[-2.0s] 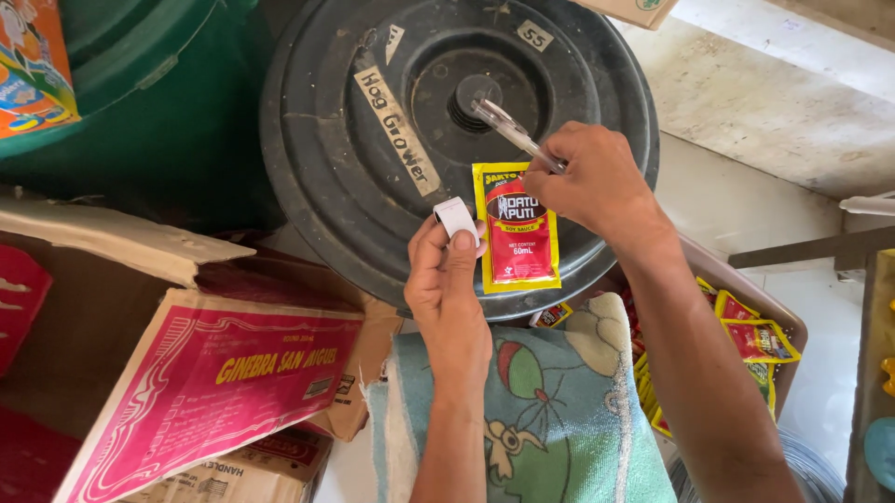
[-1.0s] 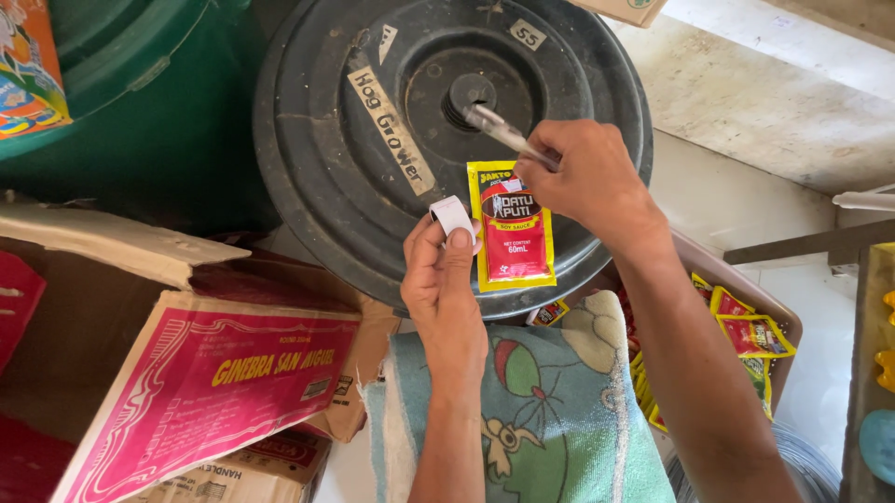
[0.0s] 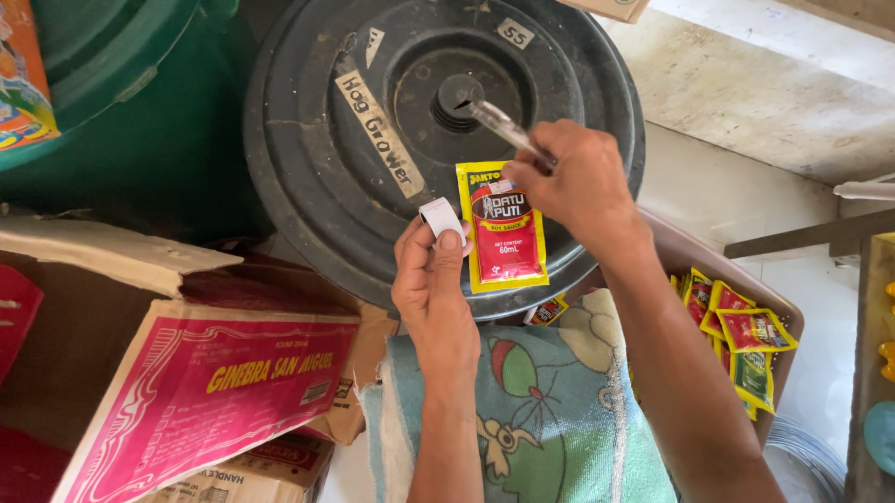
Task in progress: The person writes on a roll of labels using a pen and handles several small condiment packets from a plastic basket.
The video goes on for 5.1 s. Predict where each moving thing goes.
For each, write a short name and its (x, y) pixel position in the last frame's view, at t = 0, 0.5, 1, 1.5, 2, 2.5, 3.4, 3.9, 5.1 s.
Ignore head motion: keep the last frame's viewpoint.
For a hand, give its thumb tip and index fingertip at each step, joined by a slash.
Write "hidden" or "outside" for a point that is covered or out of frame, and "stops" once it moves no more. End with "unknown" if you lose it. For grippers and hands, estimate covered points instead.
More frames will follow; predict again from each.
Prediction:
roll of white price labels: (441, 219) (442, 219) (440, 222) (440, 223) (454, 228) (501, 252) (600, 269) (608, 287) (620, 277)
clear ballpoint pen: (515, 136) (505, 151) (513, 156) (564, 211) (588, 226) (720, 271) (587, 330) (601, 319) (745, 364)
red and yellow soy sauce packet: (502, 228) (502, 228) (502, 228) (502, 228) (520, 237) (668, 252) (590, 351) (596, 358) (623, 361)
left hand: (446, 237)/(451, 217) (448, 239)/(453, 217) (446, 240)/(449, 217) (441, 240)/(441, 211) (451, 245)/(453, 217) (495, 274)/(502, 243) (596, 285)/(600, 279) (601, 308)/(612, 295) (615, 310)/(621, 294)
right hand: (512, 167)/(534, 159) (497, 179)/(526, 162) (492, 190)/(522, 179) (542, 218)/(561, 222) (536, 252)/(550, 256) (671, 277)/(684, 281) (595, 349)/(600, 336) (589, 330)/(588, 345) (743, 319)/(669, 307)

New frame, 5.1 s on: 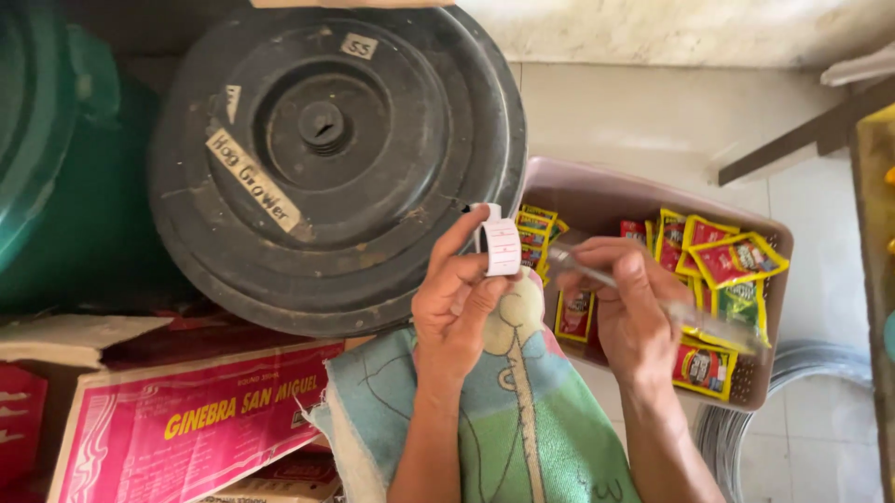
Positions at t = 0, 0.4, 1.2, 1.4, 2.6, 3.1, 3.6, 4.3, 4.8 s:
roll of white price labels: (499, 247) (512, 266) (464, 295) (461, 297) (459, 299) stops
clear ballpoint pen: (654, 300) (717, 394) (600, 450) (593, 445) (612, 442) (606, 444) (592, 444) (584, 449) (586, 449)
left hand: (499, 279)/(505, 263) (510, 306)/(515, 286) (482, 333)/(468, 309) (480, 331)/(463, 315) (472, 331)/(462, 315) (475, 343)/(464, 327) (477, 339)/(464, 323) stops
right hand: (641, 257)/(579, 260) (608, 322)/(627, 322) (522, 382)/(564, 373) (513, 375)/(549, 370) (513, 369)/(552, 365) (524, 383)/(572, 371) (510, 381)/(543, 374) (504, 374)/(531, 373) (498, 374)/(529, 373)

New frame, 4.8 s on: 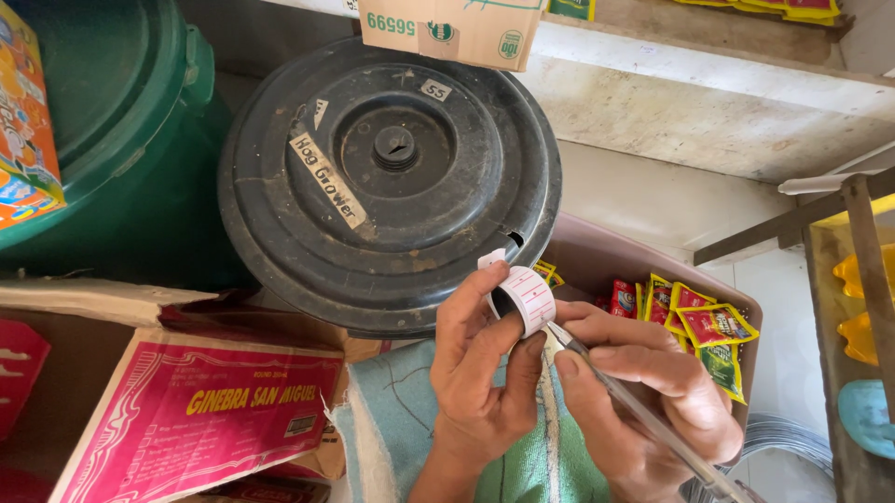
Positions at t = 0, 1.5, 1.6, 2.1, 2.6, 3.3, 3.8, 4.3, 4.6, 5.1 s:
roll of white price labels: (524, 300) (525, 295) (524, 294) (512, 292) (511, 294) (584, 287) (571, 289) (573, 280) (576, 279) (374, 266)
clear ballpoint pen: (645, 415) (586, 429) (584, 429) (553, 422) (574, 417) (636, 288) (544, 313) (547, 325) (648, 290) (518, 170)
red and yellow soy sauce packet: hidden hidden hidden hidden hidden (561, 308) (561, 308) (558, 322) (612, 288) (463, 245)
left hand: (533, 331)/(532, 312) (527, 346)/(532, 299) (525, 342)/(530, 298) (514, 338)/(520, 298) (517, 334)/(518, 304) (579, 302)/(577, 292) (568, 302)/(567, 296) (570, 294)/(569, 286) (571, 301)/(572, 288) (386, 293)/(383, 275)
right hand: (561, 358)/(599, 349) (554, 317)/(561, 299) (555, 315)/(560, 296) (541, 308)/(545, 293) (549, 311)/(550, 293) (603, 295)/(599, 296) (540, 337)/(540, 322) (534, 348)/(541, 338) (613, 308)/(617, 301) (489, 215)/(487, 198)

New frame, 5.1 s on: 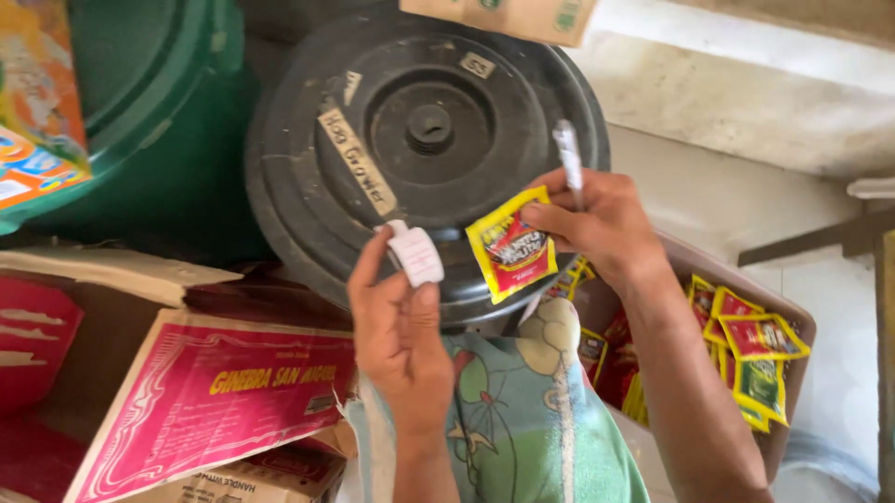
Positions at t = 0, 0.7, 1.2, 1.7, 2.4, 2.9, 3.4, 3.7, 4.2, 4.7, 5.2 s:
roll of white price labels: (415, 257) (458, 251) (457, 248) (480, 251) (488, 264) (488, 270) (492, 272) (492, 269) (494, 269) (446, 254) (424, 248)
clear ballpoint pen: (571, 165) (550, 248) (557, 190) (551, 199) (544, 191) stops
red and yellow soy sauce packet: (513, 245) (485, 250) stops
small white label sticker: hidden hidden hidden hidden hidden hidden hidden hidden (522, 270) (514, 247) (468, 216)
left hand: (426, 286)/(424, 267) (465, 274)/(464, 264) (465, 271)/(464, 259) (489, 275)/(487, 261) (508, 288)/(504, 268) (507, 297)/(504, 269) (511, 304)/(509, 271) (514, 300)/(508, 271) (510, 297)/(507, 274) (463, 280)/(461, 263) (433, 270)/(434, 251)
right hand: (533, 210)/(532, 192) (513, 246)/(515, 237) (557, 213)/(561, 173) (554, 208)/(552, 196) (516, 273)/(519, 257) (517, 273)/(521, 261) (522, 274)/(523, 265) (526, 275)/(529, 267) (538, 275)/(540, 266) (538, 252)/(534, 244) (489, 218)/(488, 215)

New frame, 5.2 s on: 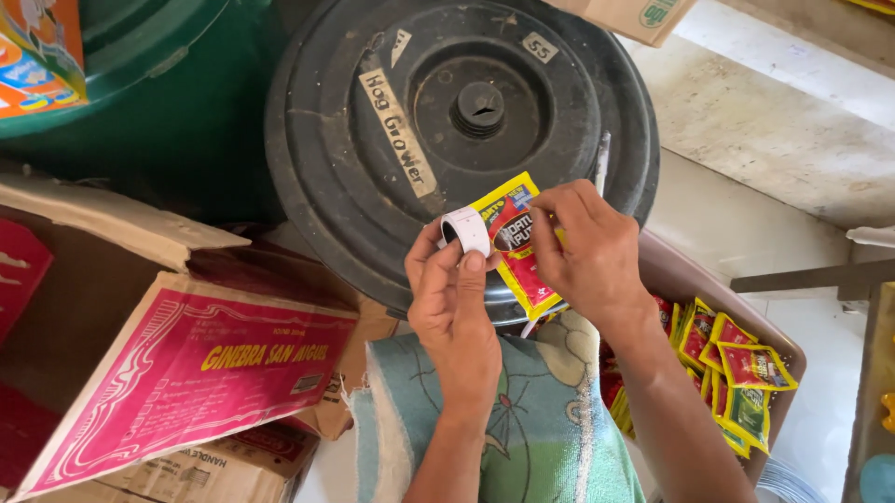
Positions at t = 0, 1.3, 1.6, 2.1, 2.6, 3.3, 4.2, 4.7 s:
roll of white price labels: (466, 232) (442, 230) (451, 227) (460, 226) (465, 226) (469, 225) (485, 218) (501, 219)
red and yellow soy sauce packet: (522, 245) (522, 245) (522, 245) (522, 245) (522, 245) (526, 239) (542, 253) (553, 260)
small white label sticker: (522, 203) (506, 216) (499, 221) (499, 221) (506, 231) hidden hidden hidden
left hand: (473, 258)/(476, 236) (455, 256)/(455, 233) (462, 253)/(464, 231) (469, 250)/(472, 230) (473, 251)/(475, 233) (479, 250)/(479, 231) (490, 243)/(494, 225) (505, 246)/(512, 232)
right hand: (539, 208)/(542, 205) (539, 239)/(527, 216) (519, 252)/(506, 227) (526, 261)/(505, 229) (527, 246)/(517, 215) (505, 265)/(507, 233) (539, 213)/(563, 176) (540, 241)/(555, 176)

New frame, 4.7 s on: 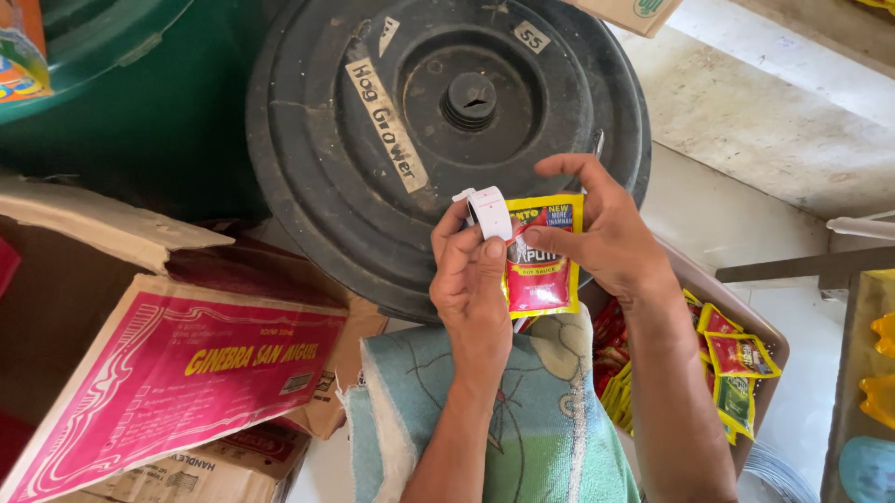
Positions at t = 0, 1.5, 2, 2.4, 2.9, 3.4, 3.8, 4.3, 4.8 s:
roll of white price labels: (488, 215) (506, 224) (519, 229) (530, 235) (603, 255) (627, 263) (611, 260) (580, 248) (538, 240)
red and yellow soy sauce packet: (541, 256) (554, 259) (568, 267) (577, 276) (641, 285) (629, 302) (547, 350) (560, 329) (566, 334)
small white label sticker: hidden hidden hidden (559, 277) (635, 286) (633, 297) hidden hidden hidden
left hand: (493, 243)/(500, 229) (511, 255)/(517, 240) (523, 264)/(529, 244) (534, 270)/(539, 252) (602, 291)/(607, 280) (628, 290)/(629, 281) (615, 283)/(612, 272) (586, 277)/(583, 262) (545, 268)/(538, 252)
right hand: (528, 237)/(541, 171) (536, 258)/(548, 187) (541, 269)/(561, 189) (561, 286)/(577, 211) (627, 296)/(622, 281) (642, 297)/(634, 297) (553, 337)/(551, 334) (551, 322)/(558, 304) (529, 309)/(526, 297)

